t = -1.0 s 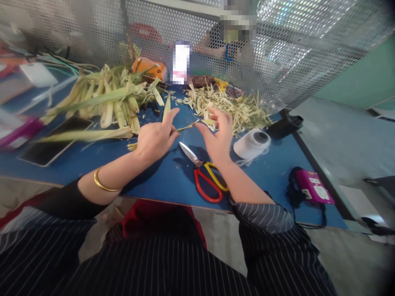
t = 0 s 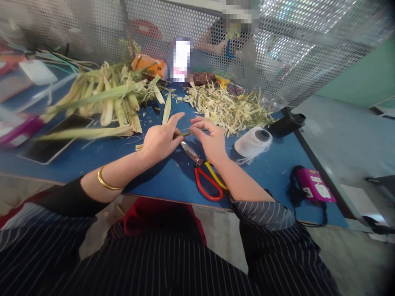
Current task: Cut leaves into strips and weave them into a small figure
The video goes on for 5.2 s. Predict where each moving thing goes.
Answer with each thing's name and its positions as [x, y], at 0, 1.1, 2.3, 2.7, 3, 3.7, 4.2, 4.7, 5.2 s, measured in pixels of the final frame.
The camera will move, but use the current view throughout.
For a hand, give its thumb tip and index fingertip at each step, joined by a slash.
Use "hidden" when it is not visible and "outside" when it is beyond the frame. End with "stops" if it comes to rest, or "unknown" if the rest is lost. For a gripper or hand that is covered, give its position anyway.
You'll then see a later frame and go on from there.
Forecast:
scissors with red and yellow handles: [202, 167] [202, 167] [205, 159] [192, 159] [189, 161] [187, 158] [198, 157] stops
tied bunch of leaf strips: [181, 136] [173, 124] [164, 115] [163, 116] [164, 117] [166, 119] [163, 126] [170, 127] [179, 132]
left hand: [181, 137]/[183, 114] [185, 129]/[184, 130] [175, 119]/[170, 123] [170, 119]/[165, 129] [170, 122]/[167, 128] [172, 124]/[167, 131] [189, 119]/[178, 124] [191, 114]/[185, 121] [183, 110]/[189, 111]
right hand: [193, 128]/[192, 130] [181, 140]/[184, 142] [216, 176]/[199, 154] [223, 147]/[177, 157] [215, 146]/[173, 159] [201, 143]/[174, 155] [199, 161]/[205, 155] [181, 123]/[186, 130] [199, 118]/[199, 117]

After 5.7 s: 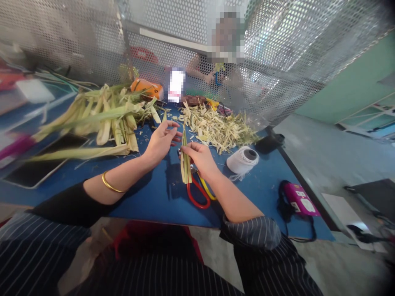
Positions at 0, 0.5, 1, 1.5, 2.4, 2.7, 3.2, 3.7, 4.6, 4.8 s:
tied bunch of leaf strips: [185, 154] [191, 152] [189, 133] [188, 122] [196, 129] [198, 129] [192, 131] [178, 140] [188, 145] [185, 145]
left hand: [177, 131]/[180, 128] [184, 149]/[189, 142] [190, 144]/[185, 150] [190, 143]/[188, 148] [195, 153]/[194, 156] [192, 151]/[194, 154] [189, 145]/[194, 148] [182, 137]/[184, 140] [191, 152]/[196, 149] [190, 146]/[191, 148]
right hand: [181, 147]/[184, 153] [186, 142]/[183, 149] [197, 132]/[183, 149] [178, 152]/[166, 168] [191, 141]/[193, 146] [196, 139]/[196, 143] [198, 138]/[200, 139] [180, 159]/[173, 161] [196, 143]/[196, 144] [194, 144]/[195, 146]

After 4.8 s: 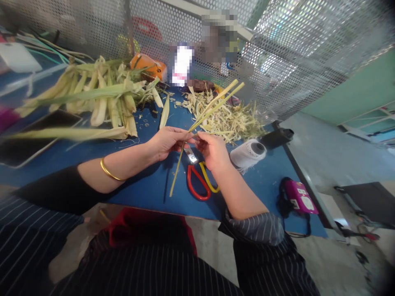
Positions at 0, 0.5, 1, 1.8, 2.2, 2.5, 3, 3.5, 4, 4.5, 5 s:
tied bunch of leaf strips: [188, 132] [187, 130] [193, 134] [190, 143] [190, 133] [188, 131] [193, 138] [193, 139] [193, 138] [193, 139] [182, 127]
left hand: [194, 134]/[195, 137] [192, 132]/[192, 135] [196, 142]/[197, 142] [193, 157]/[197, 161] [195, 133]/[195, 137] [189, 124]/[197, 129] [195, 137]/[202, 141] [195, 138]/[200, 142] [195, 138]/[199, 141] [194, 139]/[197, 140] [184, 124]/[187, 126]
right hand: [198, 132]/[199, 135] [197, 128]/[200, 143] [199, 129]/[202, 135] [192, 136]/[192, 140] [199, 131]/[200, 133] [196, 131]/[192, 139] [201, 128]/[199, 134] [200, 128]/[197, 135] [199, 128]/[195, 135] [200, 128]/[196, 136] [194, 135]/[192, 139]

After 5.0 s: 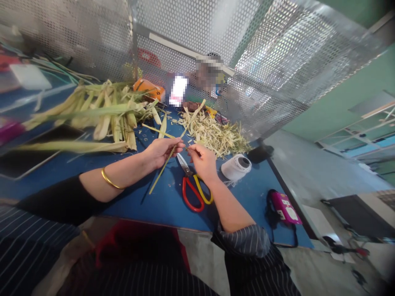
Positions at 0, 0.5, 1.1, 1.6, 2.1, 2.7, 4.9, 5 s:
tied bunch of leaf strips: [178, 143] [182, 143] [184, 145] [182, 140] [181, 141] [180, 141] [185, 150] [184, 147]
left hand: [181, 140]/[183, 142] [181, 142]/[184, 143] [183, 142]/[187, 147] [182, 140]/[182, 143] [183, 140]/[184, 143] [180, 141]/[183, 142] [186, 148]/[189, 151] [185, 146]/[187, 148]
right hand: [189, 150]/[187, 154] [191, 150]/[188, 155] [192, 152]/[186, 144] [188, 154]/[179, 142] [191, 151]/[189, 149] [187, 156]/[186, 161] unknown

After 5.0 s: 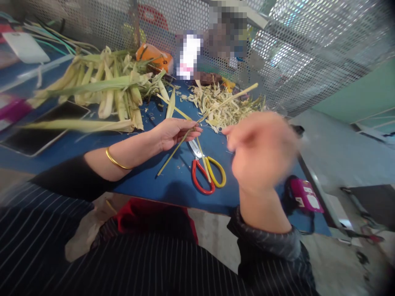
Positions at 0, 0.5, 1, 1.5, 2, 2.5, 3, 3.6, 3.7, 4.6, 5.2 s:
tied bunch of leaf strips: [195, 126] [192, 124] [191, 123] [183, 122] [185, 121] [194, 124] [199, 128] [203, 128] [203, 128] [194, 124] [203, 132]
left hand: [195, 125]/[198, 127] [190, 123]/[194, 123] [204, 128]/[200, 133] unknown
right hand: [235, 121]/[211, 136] [196, 142]/[198, 150] [190, 112]/[195, 116] [191, 131]/[189, 133] [189, 144]/[185, 138] [208, 126]/[207, 129] [207, 127]/[207, 133] [208, 126]/[209, 133] [208, 125]/[208, 133] [203, 139]/[200, 129] [208, 130]/[208, 135]

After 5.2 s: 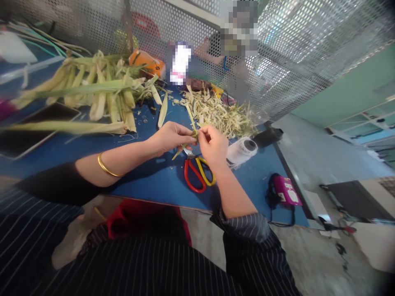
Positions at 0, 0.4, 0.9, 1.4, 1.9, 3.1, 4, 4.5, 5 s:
tied bunch of leaf strips: [194, 134] [191, 127] [188, 127] [191, 122] [192, 124] [194, 131] [202, 153] [204, 155] [195, 139]
left hand: [198, 141]/[197, 144] [194, 132]/[194, 136] [192, 129]/[190, 135] [193, 126]/[193, 127] [193, 129]/[192, 127] [197, 138]/[190, 136] [197, 156]/[201, 157] [200, 159]/[206, 160] [202, 143]/[198, 148]
right hand: [199, 132]/[198, 137] [197, 132]/[197, 132] [190, 140]/[187, 137] [211, 128]/[203, 127] [212, 125]/[205, 129] [200, 130]/[198, 130] [194, 131]/[197, 136] [216, 122]/[215, 127] [211, 122]/[206, 124]

